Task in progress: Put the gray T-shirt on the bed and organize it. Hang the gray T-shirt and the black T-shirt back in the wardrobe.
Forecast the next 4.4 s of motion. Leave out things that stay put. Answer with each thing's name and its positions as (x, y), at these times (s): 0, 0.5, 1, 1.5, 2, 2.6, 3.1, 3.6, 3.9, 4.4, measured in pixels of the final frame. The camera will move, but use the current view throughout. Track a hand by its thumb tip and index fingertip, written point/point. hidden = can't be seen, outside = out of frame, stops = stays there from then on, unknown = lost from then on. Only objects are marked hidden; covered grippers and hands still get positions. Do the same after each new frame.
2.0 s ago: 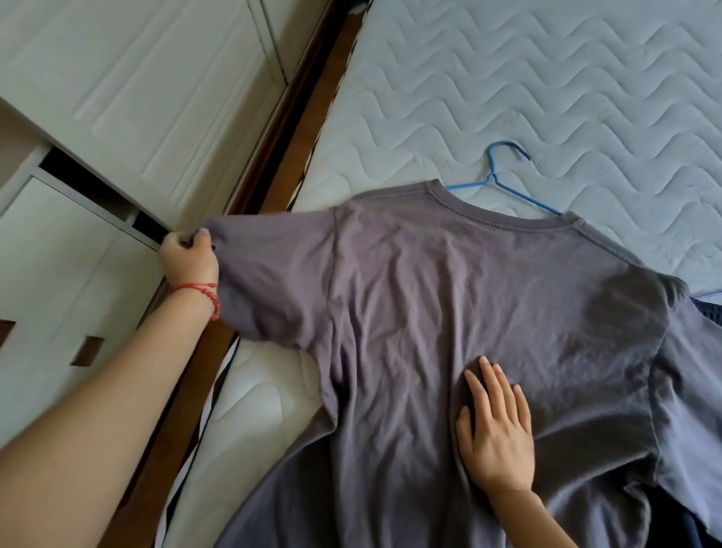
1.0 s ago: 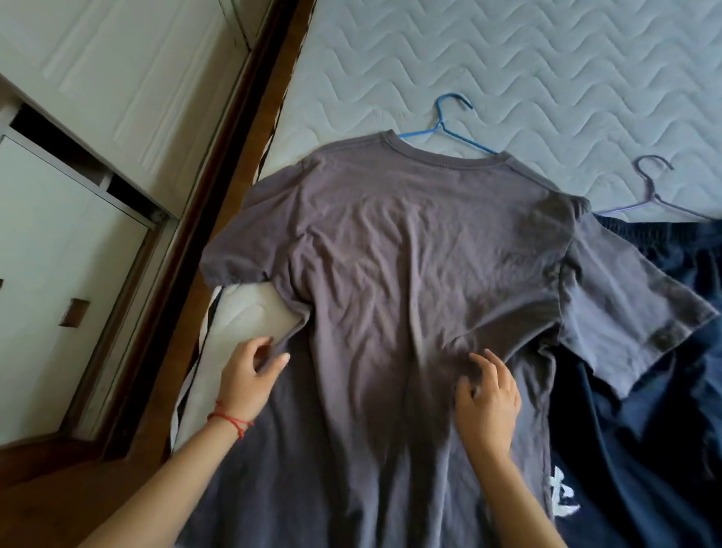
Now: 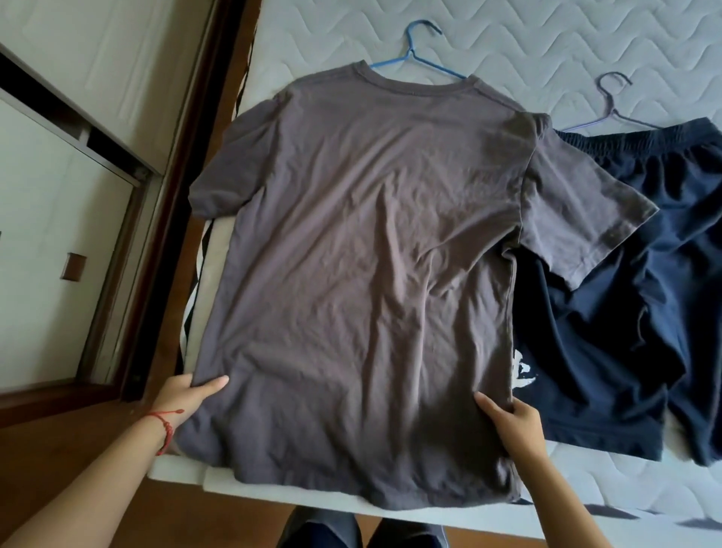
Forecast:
gray T-shirt on blue hanger: (378, 271) (377, 274) (377, 276) (387, 261) (393, 223) (388, 221) (392, 238) (515, 391) outside hidden
left hand: (229, 379)/(222, 386) (237, 419)/(224, 424) (239, 393)/(217, 362) (353, 234)/(339, 218) (379, 93)/(369, 71) (368, 79)/(358, 80) (398, 67)/(401, 72) (527, 157)/(511, 199) outside unknown
right hand: (474, 395)/(480, 408) (495, 464)/(503, 478) (507, 387)/(525, 382) (437, 233)/(449, 214) (442, 241)/(449, 218) (440, 241)/(448, 216) (454, 232)/(461, 216) (640, 364)/(651, 338) outside outside

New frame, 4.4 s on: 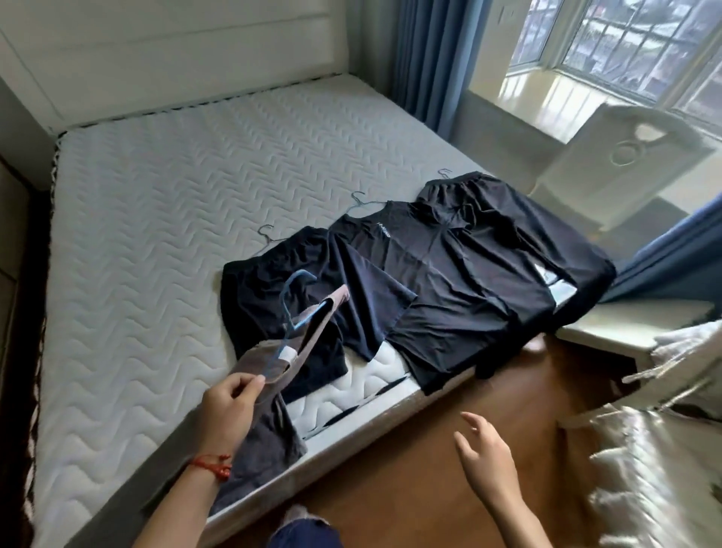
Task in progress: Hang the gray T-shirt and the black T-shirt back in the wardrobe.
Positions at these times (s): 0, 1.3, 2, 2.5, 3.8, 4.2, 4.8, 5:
gray T-shirt on blue hanger: (257, 435) (363, 231) (355, 221) (352, 230) (382, 212) (416, 188) (429, 230) (418, 253)
black Li-Ning T-shirt on blue hanger: (446, 288) (446, 288) (446, 288) (414, 269) (426, 236) (458, 211) (530, 165) (549, 147)
left hand: (262, 374)/(267, 386) (374, 200)/(377, 206) (353, 211)/(361, 205) (355, 220)/(357, 222) (379, 197)/(386, 193) (393, 172)/(401, 172) (364, 144)/(375, 151) (321, 136)/(340, 150)
right hand: (455, 432)/(459, 410) (445, 205)/(440, 204) (367, 205)/(364, 212) (389, 201)/(391, 201) (417, 161)/(414, 162) (464, 123)/(460, 124) (530, 35)/(521, 35) (511, 12)/(503, 10)

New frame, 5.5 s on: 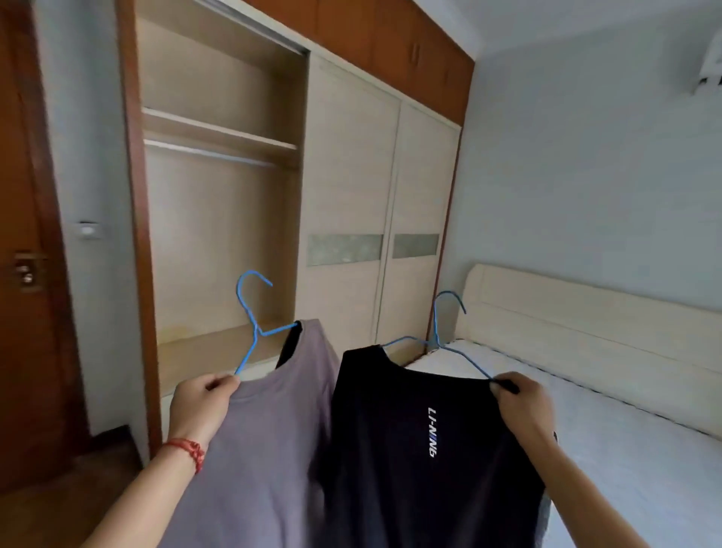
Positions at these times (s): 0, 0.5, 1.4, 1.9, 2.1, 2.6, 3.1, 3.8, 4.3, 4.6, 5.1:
gray T-shirt on blue hanger: (265, 480) (114, 485) (115, 349) (166, 314) (179, 305) (199, 292) (224, 281) (249, 244) (248, 226) (246, 221) (240, 217)
black Li-Ning T-shirt on blue hanger: (434, 486) (258, 435) (193, 314) (209, 280) (208, 274) (211, 262) (238, 255) (274, 231) (280, 228) (276, 221) (274, 211)
left hand: (241, 374)/(240, 385) (78, 371)/(84, 374) (124, 284)/(126, 285) (166, 253)/(166, 258) (179, 249)/(176, 253) (201, 241)/(198, 243) (228, 237)/(226, 239) (252, 207)/(251, 207) (256, 183)/(256, 185) (254, 178)/(255, 180) (248, 179)/(248, 181)
right hand: (494, 383)/(489, 380) (303, 362)/(301, 368) (230, 280)/(225, 284) (238, 251)/(236, 255) (238, 247)/(238, 250) (242, 241)/(242, 243) (257, 234)/(256, 238) (279, 214)/(277, 216) (278, 202)/(283, 204) (273, 193)/(277, 193) (273, 174)/(276, 176)

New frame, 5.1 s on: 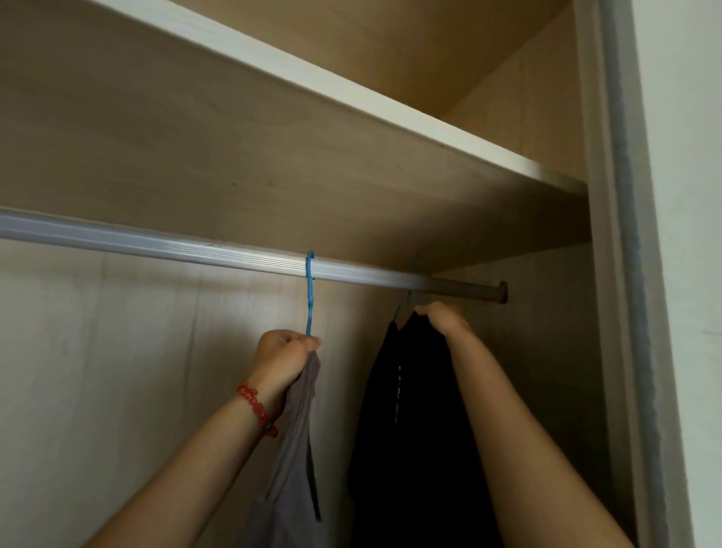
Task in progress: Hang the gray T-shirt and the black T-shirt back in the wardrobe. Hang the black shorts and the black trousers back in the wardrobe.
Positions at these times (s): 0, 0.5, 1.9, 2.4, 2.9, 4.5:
gray T-shirt on blue hanger: (288, 492) (283, 527) outside outside outside hidden
black Li-Ning T-shirt on blue hanger: (420, 452) (437, 497) (451, 501) outside hidden hidden
left hand: (320, 336)/(321, 343) (313, 347)/(313, 357) outside unknown
right hand: (415, 309)/(423, 314) (433, 348)/(437, 354) outside unknown

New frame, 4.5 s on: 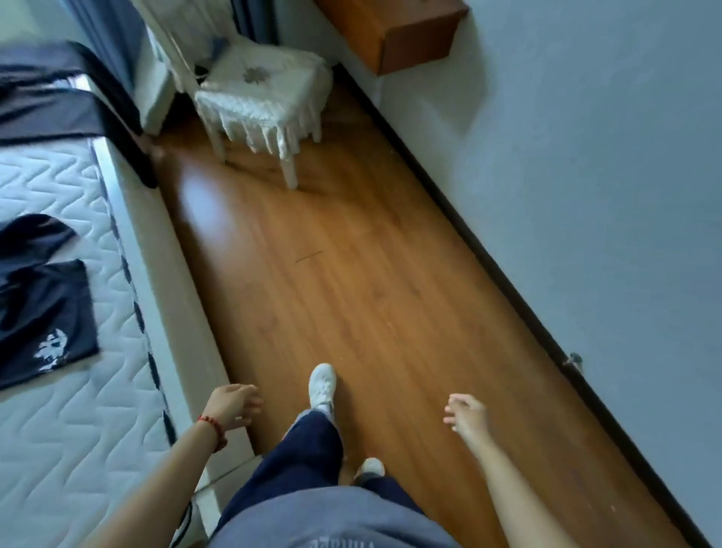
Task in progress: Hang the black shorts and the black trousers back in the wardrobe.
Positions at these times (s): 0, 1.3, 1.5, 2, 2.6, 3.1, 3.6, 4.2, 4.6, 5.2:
black trousers on purple hanger: (62, 96) (62, 96) (62, 96) (62, 96) (62, 96) (62, 96) (62, 96) (21, 131) (13, 119) outside
left hand: (256, 388)/(261, 391) (108, 168)/(115, 168) (82, 161)/(87, 158) outside outside outside outside outside outside outside
right hand: (450, 404)/(445, 403) (207, 90)/(204, 92) (166, 78)/(161, 77) (81, 47)/(74, 44) outside outside outside outside outside outside

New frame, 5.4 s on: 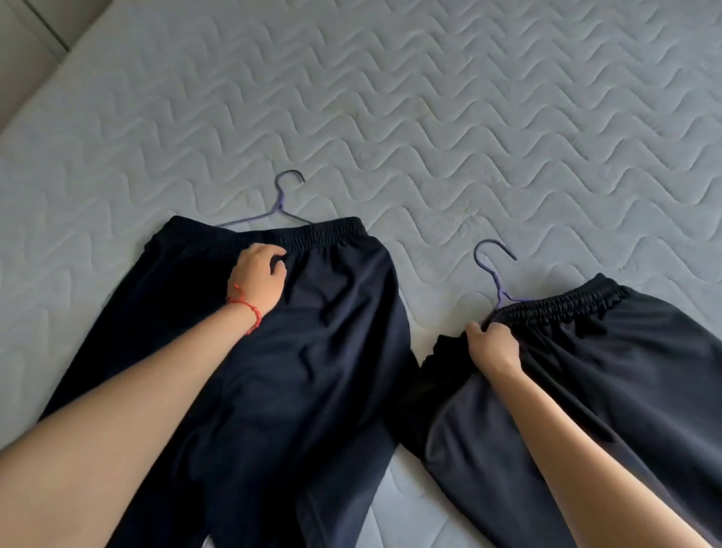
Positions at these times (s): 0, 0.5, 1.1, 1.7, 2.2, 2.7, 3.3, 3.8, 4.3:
black shorts with white print on purple hanger: (248, 379) (265, 380) (258, 377) (235, 394) (188, 505) hidden hidden hidden hidden
black trousers on purple hanger: (587, 446) (571, 431) (576, 436) (616, 507) outside hidden hidden hidden hidden
left hand: (276, 261)/(281, 252) (235, 226)/(235, 216) (228, 212)/(219, 219) (177, 206)/(174, 228) unknown
right hand: (472, 321)/(473, 339) (474, 320)/(475, 337) (473, 321)/(474, 337) (501, 347)/(512, 382) unknown

